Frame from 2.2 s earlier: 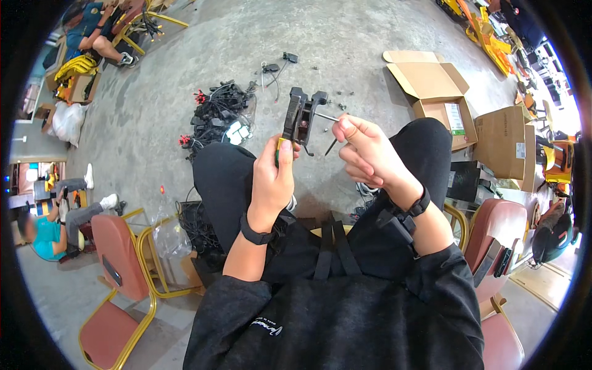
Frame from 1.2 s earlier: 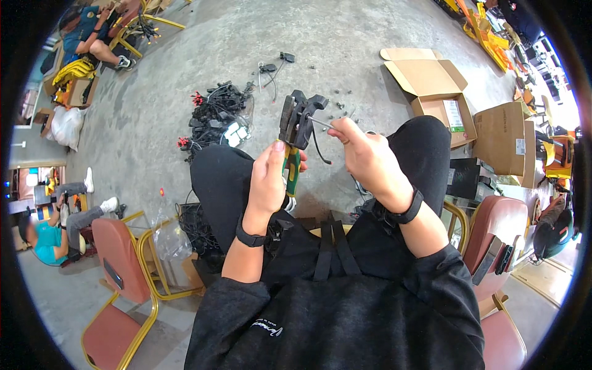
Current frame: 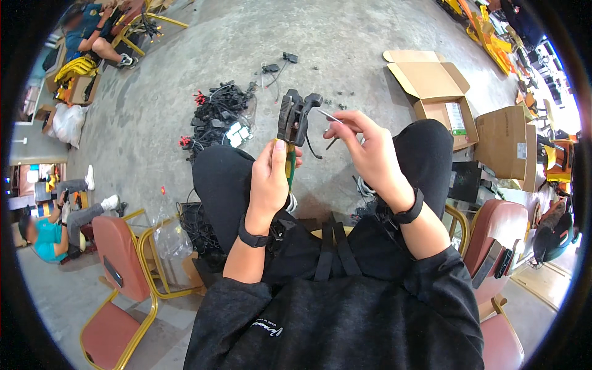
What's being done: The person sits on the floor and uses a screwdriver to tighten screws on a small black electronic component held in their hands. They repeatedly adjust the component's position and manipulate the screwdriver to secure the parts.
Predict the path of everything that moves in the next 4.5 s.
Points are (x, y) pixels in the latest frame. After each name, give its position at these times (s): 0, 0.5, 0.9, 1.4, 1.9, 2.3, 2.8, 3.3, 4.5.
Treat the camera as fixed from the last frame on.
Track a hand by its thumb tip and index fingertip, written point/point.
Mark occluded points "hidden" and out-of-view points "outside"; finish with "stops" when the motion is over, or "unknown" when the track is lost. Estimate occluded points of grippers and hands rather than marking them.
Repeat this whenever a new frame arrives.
black brake caliper with cable: (301, 117) (305, 118) (305, 118) (303, 118) (303, 119) (276, 114) (198, 143) (164, 163) (321, 98)
green and yellow pliers: (289, 148) (292, 151) (292, 150) (289, 149) (290, 149) (272, 150) (212, 172) (194, 169) (318, 154)
silver L-shaped hex key: (338, 125) (333, 128) (341, 125) (346, 114) (327, 135) (298, 129) (262, 123) (260, 124) (376, 124)
left hand: (279, 141)/(296, 150) (281, 141)/(299, 152) (280, 142)/(299, 153) (280, 143)/(296, 152) (279, 142)/(296, 152) (256, 137)/(281, 148) (186, 166)/(217, 156) (172, 167)/(198, 166) (294, 141)/(326, 148)
right hand: (336, 127)/(331, 122) (332, 134)/(333, 125) (333, 136)/(336, 124) (347, 139)/(333, 122) (341, 138)/(334, 125) (338, 116)/(340, 106) (319, 156)/(318, 156) (286, 163)/(288, 168) (373, 122)/(367, 105)

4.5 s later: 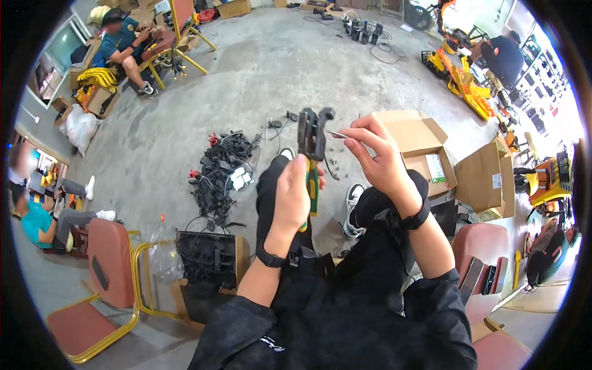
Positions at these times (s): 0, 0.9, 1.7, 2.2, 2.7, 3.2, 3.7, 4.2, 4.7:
black brake caliper with cable: (315, 133) (314, 159) (320, 178) (318, 192) (313, 193) stops
green and yellow pliers: (312, 169) (298, 176) (305, 183) (301, 195) (298, 194) stops
silver L-shaped hex key: (341, 135) (327, 151) (339, 158) (347, 163) stops
left hand: (297, 157)/(317, 167) (300, 174)/(302, 176) (315, 183)/(309, 171) (315, 189)/(308, 178) (315, 190)/(303, 178) (308, 186)/(301, 177) (307, 185)/(300, 178) (311, 189)/(301, 178) (315, 190)/(300, 178)
right hand: (345, 144)/(341, 134) (338, 156)/(327, 167) (339, 178)/(336, 166) (340, 193)/(335, 180) (336, 197)/(332, 185) (334, 199)/(331, 185) (331, 200)/(327, 185) (333, 197)/(328, 183) (333, 196)/(327, 183)

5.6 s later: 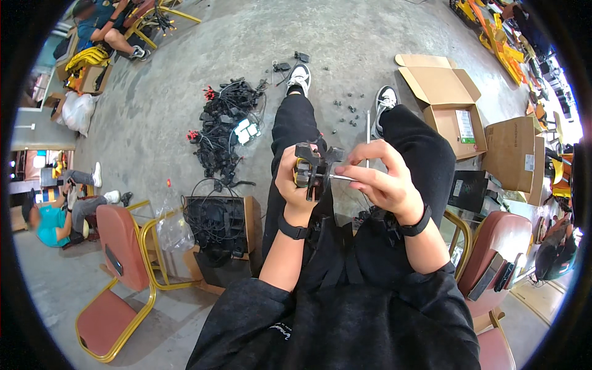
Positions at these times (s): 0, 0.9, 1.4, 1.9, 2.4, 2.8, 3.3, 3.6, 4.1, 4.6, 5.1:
silver L-shaped hex key: (367, 155) (361, 158) (377, 153) (368, 155) (352, 173) (347, 176) (374, 155) (351, 174) (370, 153) (352, 174) (352, 177)

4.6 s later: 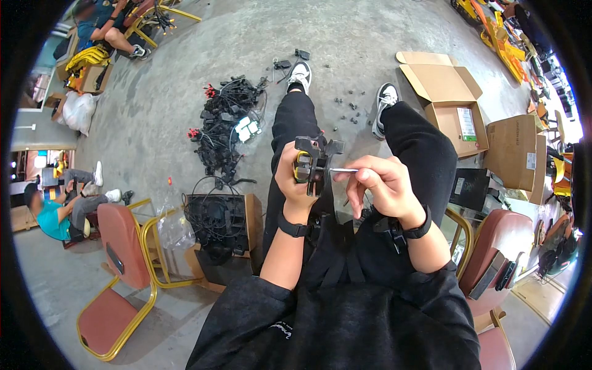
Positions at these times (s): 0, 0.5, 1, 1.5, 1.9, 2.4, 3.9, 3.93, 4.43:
silver L-shaped hex key: (352, 171) (353, 173) (369, 154) (351, 174) (353, 169) (377, 150) (375, 150) (376, 149) (348, 173)
left hand: (325, 160)/(307, 145) (320, 156)/(306, 146) (314, 155)/(307, 147) (323, 157)/(307, 147) (318, 155)/(305, 145) (321, 156)/(307, 146) (319, 157)/(306, 148) (319, 158)/(306, 148) (327, 161)/(307, 146)
right hand: (351, 179)/(341, 177) (346, 184)/(346, 171) (344, 186)/(341, 167) (348, 180)/(342, 167) (344, 181)/(341, 165) (347, 180)/(337, 164) (346, 182)/(342, 166) (346, 181)/(342, 166) (351, 179)/(337, 178)

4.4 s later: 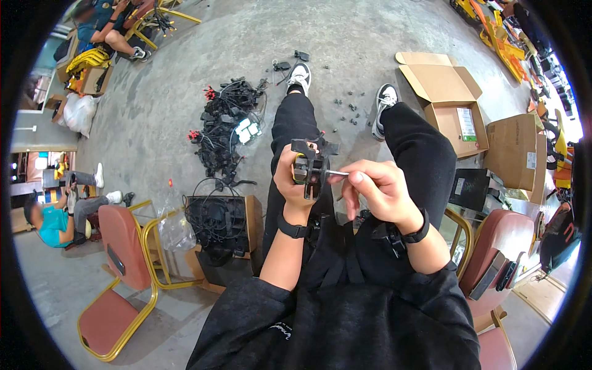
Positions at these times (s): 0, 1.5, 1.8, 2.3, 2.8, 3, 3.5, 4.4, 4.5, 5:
black brake caliper with cable: (314, 166) (314, 166) (305, 166) (314, 167) (317, 165) (314, 165) (318, 168) (327, 187) (328, 186) (318, 182)
green and yellow pliers: (297, 169) (297, 171) (290, 170) (297, 170) (298, 169) (298, 169) (300, 171) (305, 184) (303, 183) (298, 184)
silver L-shaped hex key: (346, 175) (347, 175) (346, 176) (379, 153) (347, 174) (357, 174) (381, 150) (352, 192) (352, 191) (364, 160)
left hand: (325, 163)/(306, 148) (322, 162)/(305, 148) (311, 153)/(310, 147) (322, 162)/(306, 149) (326, 165)/(308, 149) (324, 162)/(306, 147) (325, 162)/(308, 149) (321, 159)/(308, 157) (320, 158)/(307, 157) (315, 156)/(304, 154)
right hand: (348, 180)/(335, 179) (349, 177)/(336, 181) (342, 185)/(338, 170) (348, 182)/(339, 170) (352, 174)/(337, 184) (347, 176)/(341, 173) (348, 182)/(341, 167) (361, 184)/(345, 206) (361, 183)/(346, 205) (343, 197)/(336, 180)

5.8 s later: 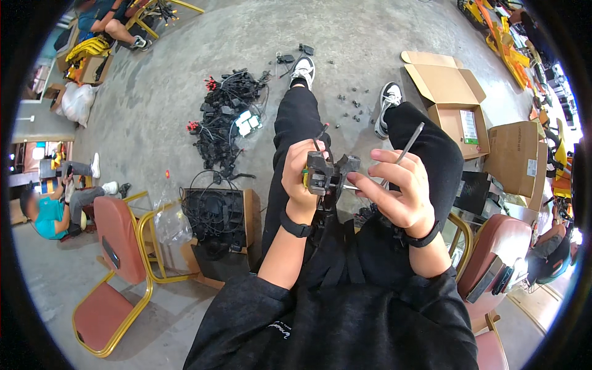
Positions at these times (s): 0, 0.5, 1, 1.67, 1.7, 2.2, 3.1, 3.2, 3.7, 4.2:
black brake caliper with cable: (331, 176) (333, 176) (332, 174) (332, 174) (331, 174) (320, 172) (335, 183) stops
silver L-shaped hex key: (400, 159) (361, 186) (361, 186) (400, 158) (398, 155) (375, 212) (400, 161) (401, 161) (357, 192) (358, 190)
right hand: (360, 190)/(359, 178) (366, 179)/(356, 202) (358, 192)/(355, 184) (359, 189)/(358, 177) (358, 190)/(357, 177) (363, 167)/(348, 197) (358, 196)/(358, 184) (357, 198)/(358, 184) (364, 187)/(351, 205) (354, 198)/(351, 187)

